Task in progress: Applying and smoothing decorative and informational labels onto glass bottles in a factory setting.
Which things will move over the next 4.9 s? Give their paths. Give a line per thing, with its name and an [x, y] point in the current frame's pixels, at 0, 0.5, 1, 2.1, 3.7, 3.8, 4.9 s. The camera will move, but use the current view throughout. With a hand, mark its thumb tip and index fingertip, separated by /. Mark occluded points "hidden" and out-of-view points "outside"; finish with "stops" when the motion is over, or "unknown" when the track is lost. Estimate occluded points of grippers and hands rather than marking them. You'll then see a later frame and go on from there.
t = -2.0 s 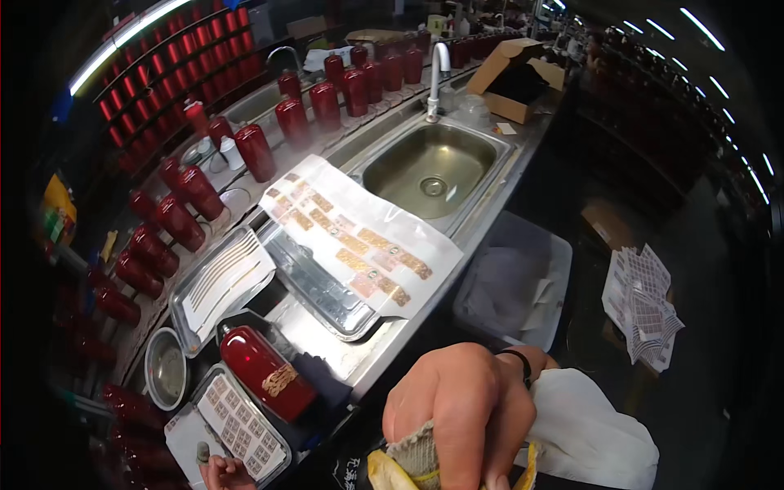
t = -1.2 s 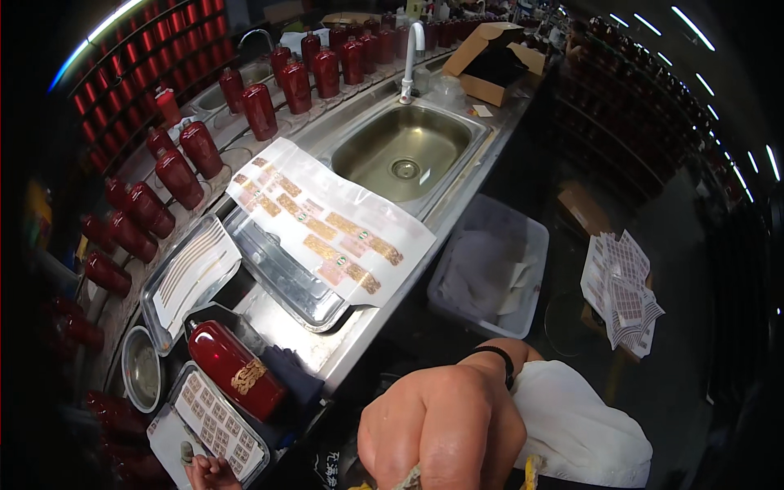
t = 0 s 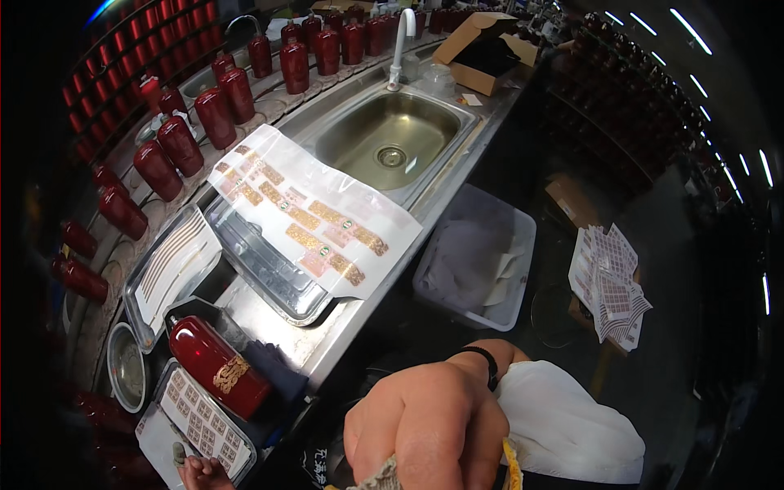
blue plastic squeegee: hidden [447, 304] [475, 298] hidden [289, 341] [286, 335] [277, 324]
yellow fruit peel: [404, 481] [416, 249] [440, 264] hidden hidden hidden hidden
left hand: [186, 462]/[190, 460] [188, 464]/[186, 458] [184, 461]/[178, 444] [185, 488]/[167, 467] [230, 387]/[193, 374] [230, 390]/[196, 378] [267, 392]/[184, 365]
right hand: outside [447, 231]/[416, 228] [458, 249]/[439, 246] [404, 235]/[412, 241] [253, 333]/[253, 318] [256, 320]/[256, 305] [267, 317]/[265, 303]

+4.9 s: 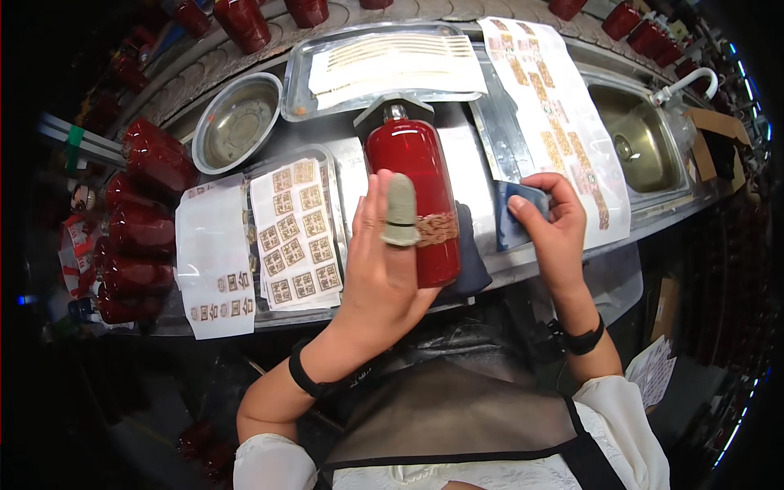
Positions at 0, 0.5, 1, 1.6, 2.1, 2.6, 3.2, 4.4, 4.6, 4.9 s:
thin gold decal strip: hidden hidden hidden [396, 77] [396, 77] [371, 80] [380, 55] [453, 311] [438, 301] [436, 286]
blue plastic squeegee: [517, 213] [517, 246] [495, 231] [492, 103] [491, 102] [439, 102] [448, 69] [502, 341] [498, 334] [496, 321]
left hand: [442, 266]/[396, 173] [419, 281]/[369, 198] [431, 280]/[364, 185] [431, 285]/[421, 184] [333, 106]/[327, 92] [334, 107]/[327, 95] [360, 68]/[370, 53] [423, 318]/[429, 266] [417, 305]/[410, 256] [408, 291]/[394, 248]
right hand: [514, 199]/[520, 184] [509, 197]/[502, 198] [492, 218]/[497, 200] [470, 66]/[495, 66] [459, 74]/[493, 71] [414, 74]/[413, 69] [397, 46]/[405, 44] [466, 323]/[468, 307] [462, 310]/[467, 301] [463, 291]/[473, 287]

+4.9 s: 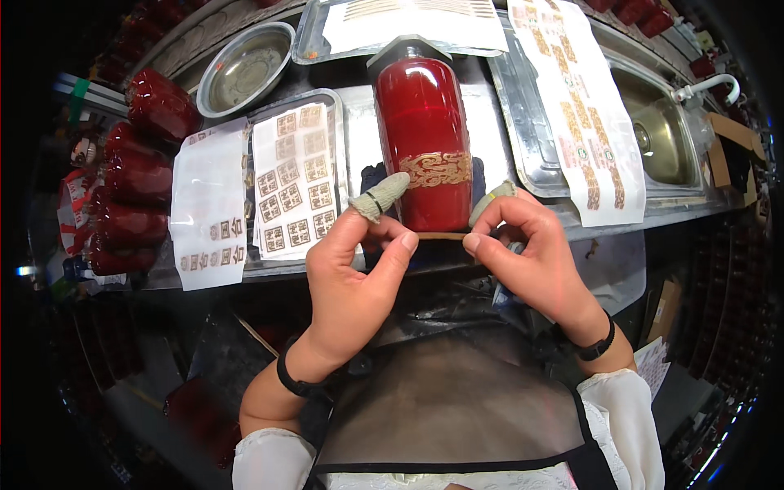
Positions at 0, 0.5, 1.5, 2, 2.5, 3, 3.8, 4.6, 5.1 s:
blue plastic squeegee: [505, 282] [507, 265] [502, 240] [498, 240] [497, 238] [495, 240] [493, 242] [514, 289] [510, 282]
left hand: [409, 238]/[397, 189] [404, 229]/[393, 184] [419, 227]/[385, 162] [415, 225]/[385, 161] [405, 222]/[383, 166] [421, 224]/[388, 165] [418, 282]/[424, 231] [405, 273]/[413, 227] [407, 275]/[416, 227]
right hand: [470, 243]/[481, 241] [474, 230]/[485, 230] [452, 229]/[482, 227] [445, 232]/[483, 226] [447, 227]/[483, 223] [444, 228]/[483, 222] [445, 224]/[481, 219] [480, 233]/[491, 234] [480, 224]/[491, 227]

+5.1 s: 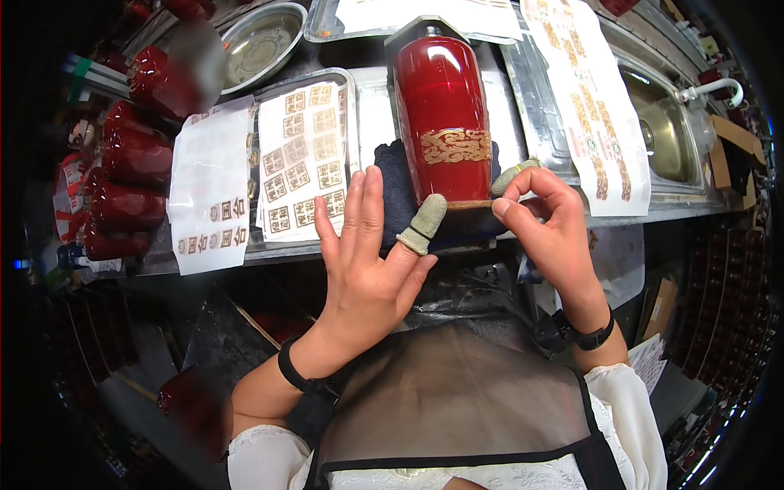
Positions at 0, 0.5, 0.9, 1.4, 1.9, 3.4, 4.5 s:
left hand: [421, 257]/[434, 206] [423, 255]/[451, 206] [453, 238]/[477, 198] [430, 221]/[420, 158] [426, 246]/[441, 204] [429, 245]/[442, 201] [424, 247]/[425, 202]

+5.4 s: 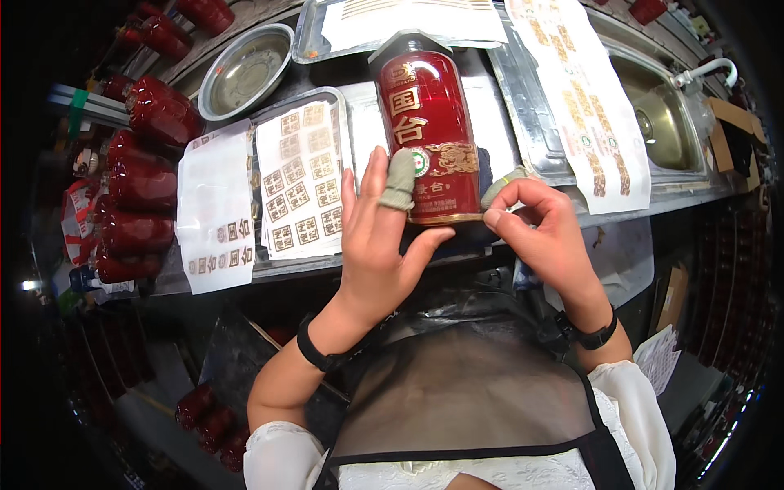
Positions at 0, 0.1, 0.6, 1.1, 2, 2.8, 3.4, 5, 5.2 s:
thin gold decal strip: [453, 218] [453, 218] [471, 214] [452, 218] [473, 215] [447, 220] [453, 218] [459, 217] [460, 215]
left hand: [433, 231]/[407, 165] [420, 247]/[397, 190] [436, 254]/[445, 215] [443, 221]/[425, 160] [456, 221]/[461, 173] [447, 245]/[463, 211] [419, 252]/[404, 205] [426, 258]/[416, 216] [431, 255]/[426, 218]

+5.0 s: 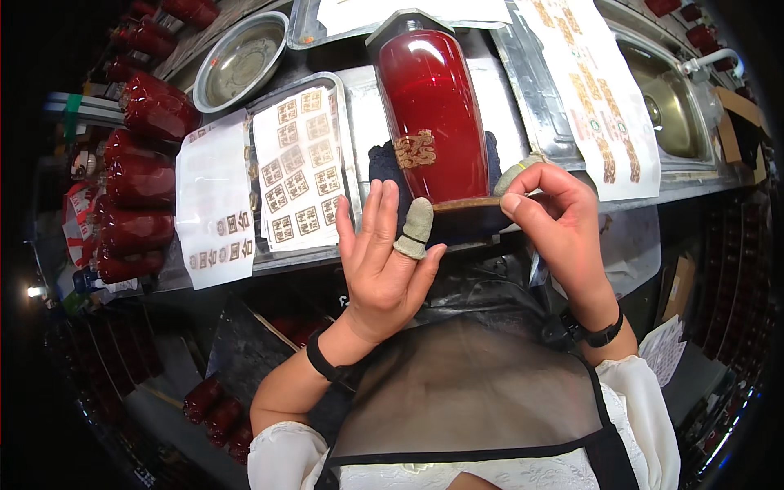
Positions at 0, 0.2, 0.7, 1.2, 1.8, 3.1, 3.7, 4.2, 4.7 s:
thin gold decal strip: [466, 203] [466, 202] [480, 198] [457, 204] [480, 199] [474, 202] [450, 206] [460, 205] [452, 206]
blue plastic squeegee: [539, 265] [537, 262] [533, 258] [526, 262] [531, 257] [520, 258] [519, 239] [487, 227] [486, 248]
left hand: [431, 246]/[420, 203] [436, 244]/[430, 205] [446, 235]/[454, 203] [446, 211]/[419, 143] [440, 235]/[451, 200] [439, 233]/[451, 202] [429, 220]/[397, 150] [427, 252]/[420, 209] [428, 245]/[429, 202]
right hand: [506, 199]/[511, 204] [506, 198]/[511, 203] [500, 193]/[504, 198] [497, 201]/[501, 205] [498, 194]/[503, 201] [488, 199]/[496, 202] [483, 213]/[493, 186] [443, 206]/[477, 168] [472, 198]/[482, 174]

